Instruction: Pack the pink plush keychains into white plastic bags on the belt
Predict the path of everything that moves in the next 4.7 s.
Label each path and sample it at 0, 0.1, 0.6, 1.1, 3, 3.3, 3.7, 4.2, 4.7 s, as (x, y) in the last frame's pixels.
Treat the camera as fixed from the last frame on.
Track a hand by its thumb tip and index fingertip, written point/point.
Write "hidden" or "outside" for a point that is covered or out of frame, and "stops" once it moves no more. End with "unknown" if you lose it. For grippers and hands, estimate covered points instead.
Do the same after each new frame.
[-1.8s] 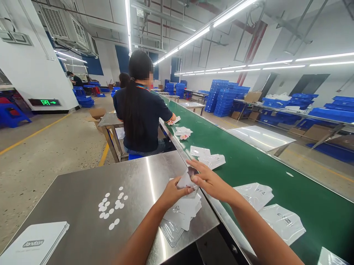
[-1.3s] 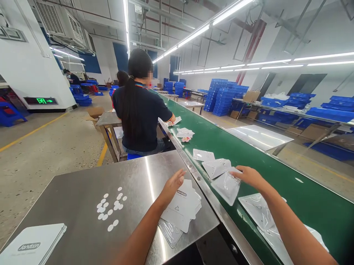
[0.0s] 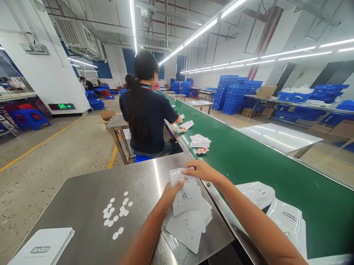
white plastic bag: (184, 190) (185, 189) (184, 182) (190, 191) (231, 171) stops
pink plush keychain: (202, 151) (202, 151) (194, 149) (196, 187) hidden hidden hidden hidden hidden
white plastic bag: (200, 141) (200, 141) (200, 141) (200, 141) (218, 159) (212, 164) (192, 177) (183, 180) (189, 186)
pink plush keychain: (182, 130) (182, 130) (182, 130) (182, 130) (182, 130) (182, 130) (182, 130) (209, 160) (192, 174)
left hand: (185, 178)/(187, 179) (182, 178)/(184, 179) (189, 186)/(187, 184) (196, 192)/(193, 184) (182, 181)/(182, 174) (182, 180)/(183, 173) (189, 185)/(189, 169) (186, 180)/(188, 179) (195, 189)/(193, 185)
right hand: (185, 170)/(186, 172) (189, 162)/(190, 165) (197, 145)/(198, 150) (198, 168)/(201, 173) (217, 158)/(223, 155) unknown

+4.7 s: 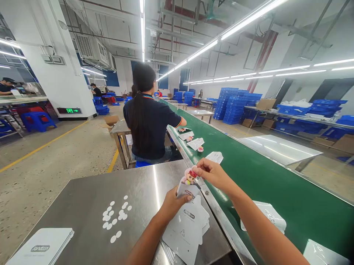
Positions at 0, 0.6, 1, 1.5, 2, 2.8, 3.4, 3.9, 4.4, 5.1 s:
white plastic bag: (187, 191) (190, 197) (236, 197) outside outside outside outside outside outside hidden
white plastic bag: (185, 227) (185, 227) (185, 227) (184, 210) (186, 199) (190, 202) (211, 197) (262, 211) stops
pink plush keychain: (200, 149) (200, 149) (200, 149) (200, 149) (216, 165) (193, 190) hidden hidden hidden hidden
white plastic bag: hidden hidden hidden hidden (189, 232) (189, 232) (189, 232) (192, 213) (192, 206) (194, 199)
pink plush keychain: (189, 138) (189, 138) (189, 138) (189, 138) (189, 138) (189, 138) (189, 138) (189, 138) (189, 138) (202, 183)
left hand: (192, 195)/(191, 191) (199, 203)/(198, 191) (190, 204)/(188, 188) (185, 192)/(185, 184) (187, 191)/(188, 195) (198, 206)/(196, 202) (197, 202)/(197, 186) (186, 197)/(188, 194) (189, 193)/(194, 196) (195, 200)/(192, 195)
right hand: (196, 168)/(199, 172) (198, 200)/(197, 203) (240, 184)/(244, 189) (193, 193)/(189, 189) (213, 158)/(216, 165) (199, 194)/(193, 185) (222, 184)/(227, 192) (229, 182)/(228, 174) (205, 168)/(202, 172) (207, 169)/(209, 176)

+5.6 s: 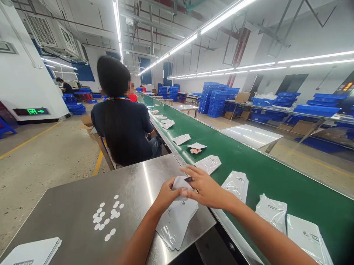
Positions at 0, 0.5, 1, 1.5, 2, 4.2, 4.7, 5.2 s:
white plastic bag: (182, 186) (229, 178) (242, 180) (242, 180) (242, 180) hidden hidden hidden
pink plush keychain: (195, 151) (195, 151) (195, 151) (195, 151) (213, 169) hidden hidden hidden
white plastic bag: (197, 146) (197, 146) (198, 150) (177, 181) (176, 183) (163, 246) stops
white plastic bag: (30, 252) (30, 252) (30, 252) (30, 252) (30, 252) outside outside outside
left hand: (187, 189)/(186, 183) (177, 178)/(180, 172) (176, 180)/(176, 172) (177, 179)/(177, 175) (179, 181)/(182, 182) outside outside outside
right hand: (184, 195)/(185, 193) (228, 169)/(234, 172) (204, 156)/(201, 156) (174, 175)/(174, 169) (213, 157)/(218, 168) (179, 181)/(178, 175) outside (109, 259)/(111, 235)

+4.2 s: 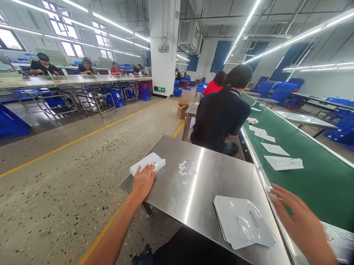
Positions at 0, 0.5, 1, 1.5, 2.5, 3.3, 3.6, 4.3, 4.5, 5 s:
white plastic bag: (148, 163) (175, 243) (167, 218) (164, 216) hidden (215, 241) (216, 243) (230, 217) (236, 213) (244, 218)
white plastic bag: (275, 149) (275, 149) (275, 149) (275, 149) (275, 149) (275, 149) (275, 149) (275, 149) (275, 149) (347, 225)
left hand: (155, 171)/(155, 165) (168, 258)/(181, 221) (168, 211)/(171, 219) (164, 209)/(168, 215) unknown
right hand: (272, 199)/(269, 192) (187, 225)/(187, 233) (184, 196)/(187, 184) (193, 229)/(188, 217) (216, 213)/(211, 210) (228, 234)/(229, 247) (230, 239)/(232, 258) (319, 216)/(311, 216) (342, 220)/(329, 217) (311, 218)/(315, 223)

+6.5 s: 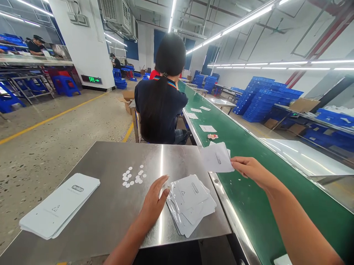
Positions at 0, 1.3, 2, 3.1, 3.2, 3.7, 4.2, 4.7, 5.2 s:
white plastic bag: (216, 158) (189, 193) hidden hidden hidden hidden hidden hidden hidden
white plastic bag: hidden (209, 167) (200, 181) (189, 193) (189, 193) (189, 193) hidden hidden hidden
white plastic bag: (208, 128) (208, 128) (208, 128) (217, 144) (218, 145) (230, 157) (236, 192) outside (250, 259)
pink plush keychain: (212, 136) (212, 136) (212, 136) (212, 136) (212, 136) (212, 136) (212, 136) (212, 136) (273, 213)
left hand: (168, 189)/(168, 177) (177, 205)/(178, 189) (198, 223)/(199, 206) (167, 202)/(169, 184) (170, 214)/(167, 184) (169, 201)/(174, 192) (193, 209)/(196, 192) (235, 262)/(234, 264) (249, 253)/(237, 246)
right hand: (230, 163)/(229, 166) (220, 169)/(218, 172) (215, 184)/(213, 189) (218, 150)/(219, 154) (220, 152)/(220, 156) (235, 169)/(232, 169) (243, 202)/(240, 204) (255, 239)/(246, 243) (268, 201)/(267, 210)

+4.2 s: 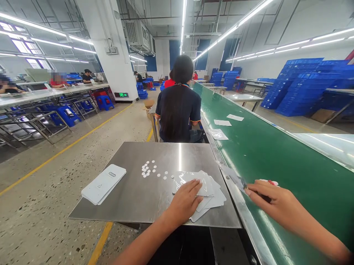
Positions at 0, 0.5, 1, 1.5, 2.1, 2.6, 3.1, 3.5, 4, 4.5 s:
white plastic bag: (233, 177) (234, 244) (242, 236) (263, 257) outside (332, 239) (332, 239) hidden hidden hidden
pink plush keychain: (271, 183) (271, 183) (276, 202) (284, 258) hidden hidden hidden hidden hidden hidden
white plastic bag: (218, 135) (218, 135) (218, 135) (218, 135) (218, 135) (218, 135) (238, 160) (231, 148) (201, 175) (203, 174)
left hand: (200, 198)/(203, 183) (234, 242)/(236, 248) (251, 239)/(242, 234) outside/(264, 257) (280, 240)/(285, 243) (207, 193)/(212, 187) (200, 198)/(203, 187) (197, 197)/(202, 187) (195, 196)/(201, 190) (194, 194)/(200, 192)
right hand: (248, 192)/(247, 196) (256, 225)/(249, 230) (287, 198)/(289, 209) (281, 239)/(288, 252) outside (338, 222)/(341, 223) (233, 157)/(233, 154) (245, 155)/(252, 160) (221, 171)/(224, 175) (236, 152)/(237, 153)

